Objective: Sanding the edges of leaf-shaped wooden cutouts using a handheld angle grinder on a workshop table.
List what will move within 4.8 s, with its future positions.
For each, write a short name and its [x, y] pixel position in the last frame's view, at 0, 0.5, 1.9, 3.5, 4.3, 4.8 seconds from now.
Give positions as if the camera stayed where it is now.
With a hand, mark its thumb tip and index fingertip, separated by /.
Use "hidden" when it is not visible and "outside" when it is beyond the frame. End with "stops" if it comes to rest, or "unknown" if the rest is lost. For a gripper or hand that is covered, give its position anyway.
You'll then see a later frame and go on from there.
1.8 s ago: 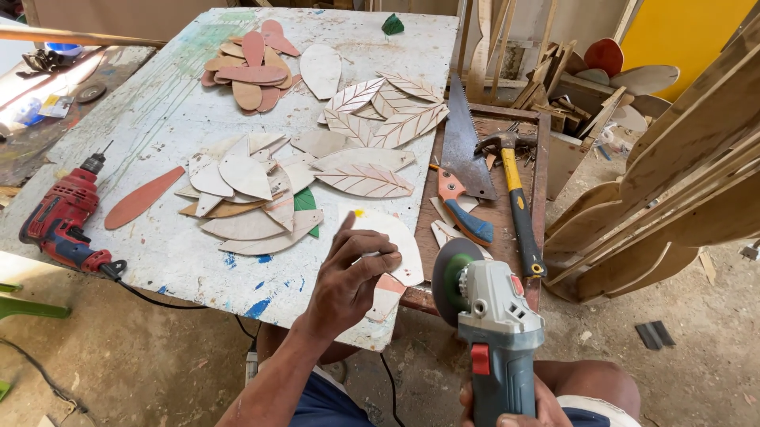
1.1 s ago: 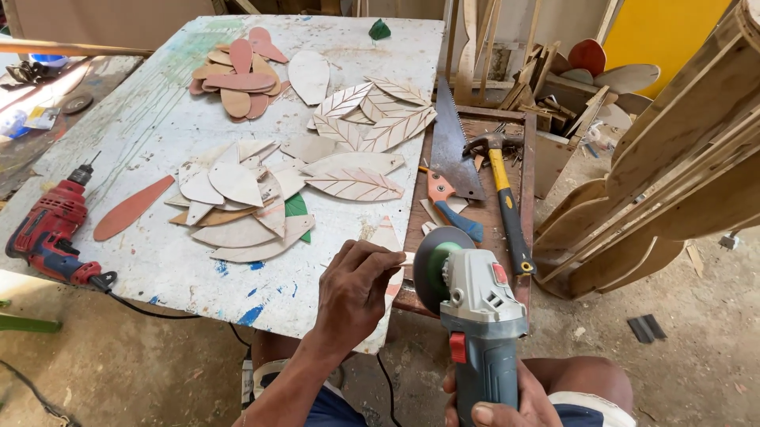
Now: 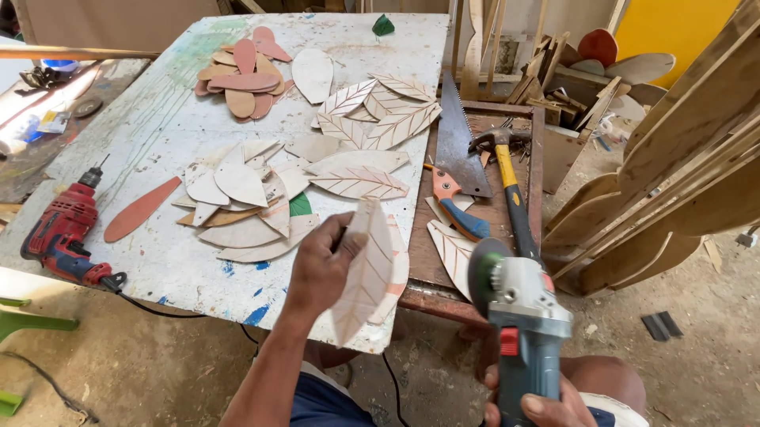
angle grinder: [522, 314] [572, 335] [512, 328] [489, 323] [475, 331] [487, 331]
veined wooden leaf cutout with white back: [362, 273] [385, 287] stops
veined wooden leaf cutout with pink-patched back: [458, 261] [480, 270] [386, 275] [383, 273] [378, 266] [332, 227]
left hand: [361, 233]/[366, 225] [454, 265]/[452, 241] [360, 286]/[395, 268] [377, 275]/[388, 263] [366, 264]/[375, 260] [329, 243]/[351, 244]
right hand: [529, 392]/[494, 370] [569, 399]/[529, 384] [511, 419]/[490, 358] [507, 420]/[462, 387] [484, 425]/[454, 388] [493, 423]/[464, 371]

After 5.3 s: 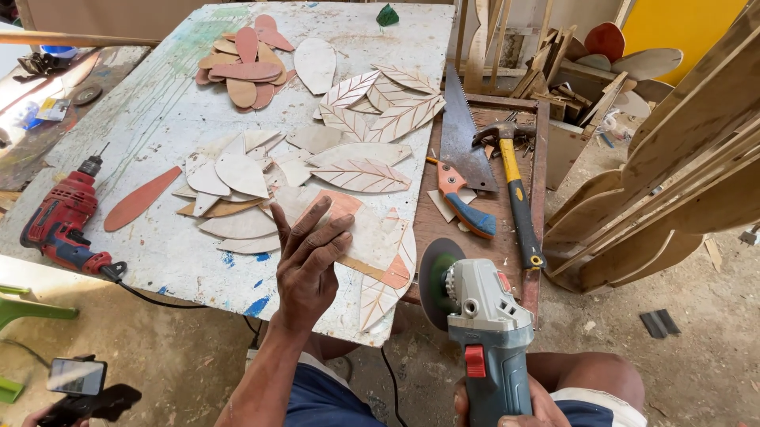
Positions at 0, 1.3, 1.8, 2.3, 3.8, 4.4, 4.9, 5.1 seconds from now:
angle grinder: [489, 326] hidden hidden [530, 310] [496, 307] [511, 302] [504, 303] [495, 298]
veined wooden leaf cutout with white back: [382, 293] [422, 267] hidden hidden hidden hidden hidden hidden
veined wooden leaf cutout with pink-patched back: [350, 231] [434, 256] [434, 235] stops
veined wooden leaf cutout: [361, 176] [361, 176] [358, 177] [380, 226] [365, 244] [400, 246] [415, 253] [413, 247]
left hand: [329, 242]/[354, 244] [426, 263]/[394, 239] [387, 197]/[397, 164] [415, 227]/[404, 222] [409, 243]/[411, 247] [418, 253]/[411, 246] [417, 252]/[410, 245] [420, 255]/[415, 251]

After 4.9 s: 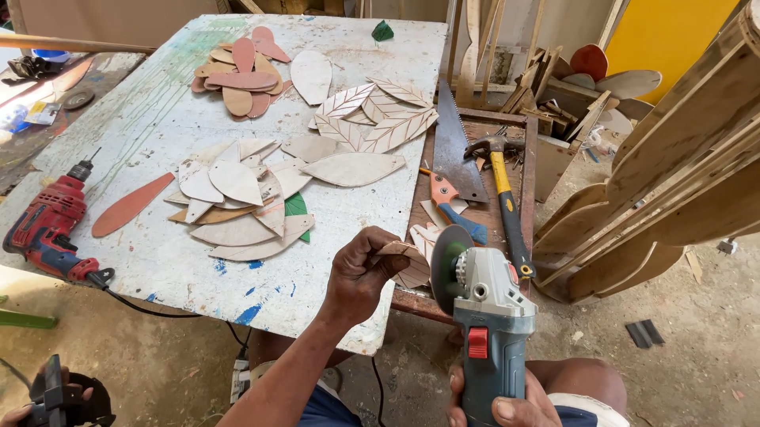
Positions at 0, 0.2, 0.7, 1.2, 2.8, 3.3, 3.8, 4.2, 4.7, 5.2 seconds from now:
angle grinder: [490, 311] [482, 306] [487, 305] [483, 319] [567, 331] [541, 324] [519, 318] [496, 319] [506, 319] [495, 324]
veined wooden leaf cutout: [404, 261] [403, 255] [413, 281] [394, 284] [475, 224] [444, 231] stops
long veined wooden leaf cutout with brown tip: [353, 168] [353, 168] [353, 168] [353, 168] [353, 168] [356, 165] [360, 216] [368, 245] [374, 248] [362, 243]
left hand: [406, 260]/[399, 253] [409, 264]/[404, 260] [412, 283]/[410, 275] [405, 288]/[405, 277] [424, 199]/[401, 183] [374, 182]/[358, 152] [374, 209]/[384, 211] [359, 230]/[381, 239] [363, 239]/[374, 247] [349, 232]/[378, 246]
right hand: [500, 398]/[456, 378] [493, 395]/[453, 364] [504, 388]/[457, 353] [498, 406]/[460, 357] [562, 397]/[535, 370] unknown

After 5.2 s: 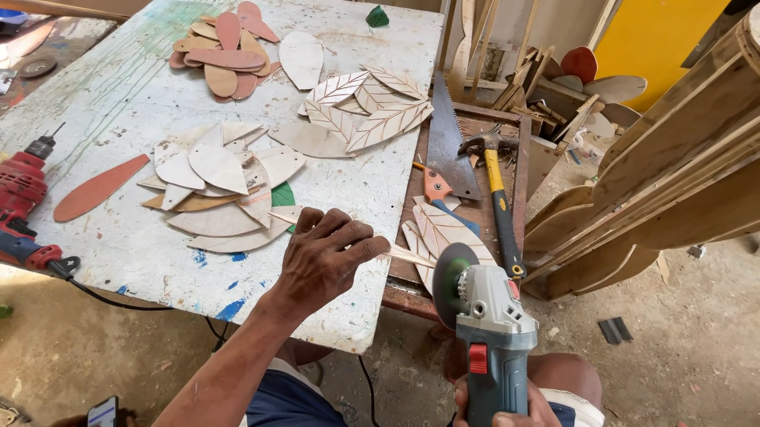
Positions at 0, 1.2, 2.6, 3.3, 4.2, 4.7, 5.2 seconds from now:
angle grinder: [493, 326] [516, 310] [499, 314] [483, 325] [504, 315] [501, 326] [513, 323]
long veined wooden leaf cutout with brown tip: [368, 243] [414, 257] [397, 273] [387, 329] [384, 333] [380, 328] [352, 291]
left hand: [353, 230]/[383, 246] [403, 258]/[406, 248] [395, 260]/[402, 242] [418, 296]/[425, 303] [399, 313]/[419, 338] [401, 306]/[405, 337] [310, 265]/[388, 248]
right hand: [498, 407]/[464, 379] [528, 397]/[484, 334] [512, 398]/[464, 379] [475, 406]/[463, 342] [508, 394]/[481, 349] [525, 411]/[474, 376] [510, 380]/[479, 374]

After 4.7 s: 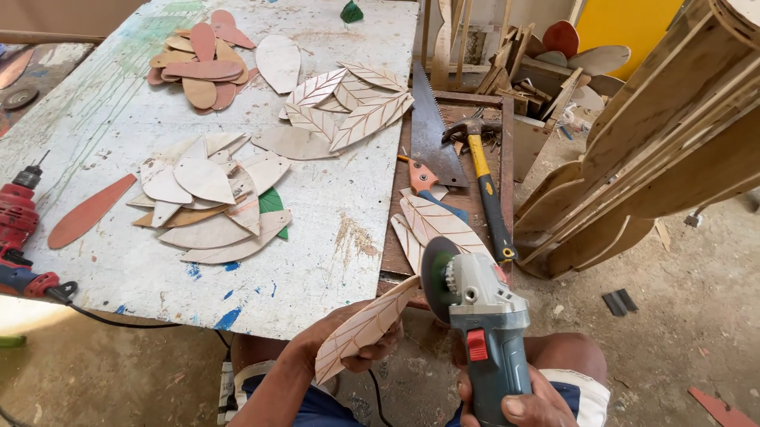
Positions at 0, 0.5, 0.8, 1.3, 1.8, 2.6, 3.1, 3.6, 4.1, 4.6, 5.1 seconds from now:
angle grinder: [487, 313] [501, 309] [506, 314] [501, 305] [466, 297] [501, 311] [497, 317] [492, 316] [483, 291] [467, 298] [466, 312]
long veined wooden leaf cutout with brown tip: [366, 326] [336, 292] [358, 278] [380, 255] [373, 249] [345, 251] [314, 260] [324, 263] [379, 267] [385, 259] [374, 249]
left hand: [387, 302]/[394, 333] [288, 271]/[369, 246] [329, 266]/[377, 232] [369, 259]/[365, 245] [375, 260]/[371, 244] [319, 254]/[303, 222] [302, 273]/[230, 253] [334, 278]/[327, 236] [373, 264]/[378, 254] [378, 257]/[376, 246] [355, 244]/[348, 227]
right hand: [513, 396]/[465, 365] [500, 365]/[473, 361] [506, 378]/[484, 350] [502, 376]/[467, 363] [478, 376]/[442, 357] [499, 374]/[475, 364] [494, 384]/[468, 371] [487, 387]/[460, 373] [490, 370]/[449, 354] [481, 373]/[447, 341] [482, 386]/[449, 356]

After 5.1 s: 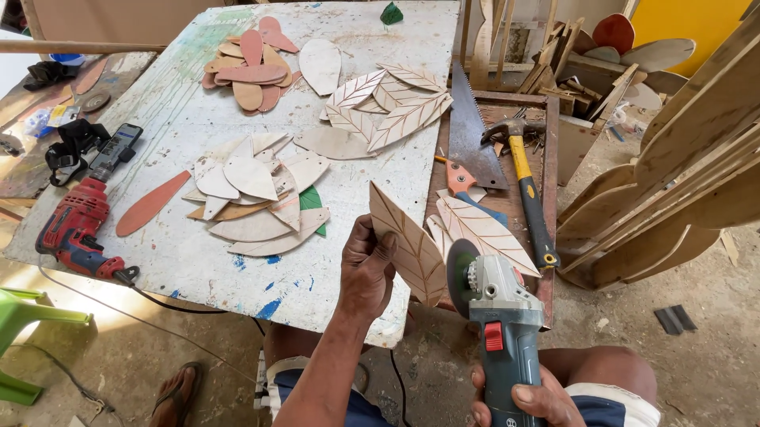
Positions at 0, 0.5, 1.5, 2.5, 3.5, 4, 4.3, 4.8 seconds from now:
angle grinder: [503, 311] [507, 320] [508, 317] [560, 317] [553, 329] [551, 333] [541, 328] [506, 311]
long veined wooden leaf cutout with brown tip: [408, 246] [376, 228] [381, 273] [380, 284] [478, 259] stops
veined wooden leaf cutout with beige back: [334, 142] [334, 142] [334, 142] [334, 142] [340, 144] [369, 229] [391, 233] [418, 250]
left hand: [393, 238]/[385, 221] [352, 222]/[340, 209] [343, 287]/[349, 282] [356, 302]/[352, 292] [348, 149]/[345, 148] [384, 216]/[338, 188] [390, 199]/[364, 185] [421, 266]/[428, 257]
right hand: [519, 387]/[484, 354] [525, 384]/[491, 355] [502, 392]/[485, 372] [548, 385]/[525, 372] unknown

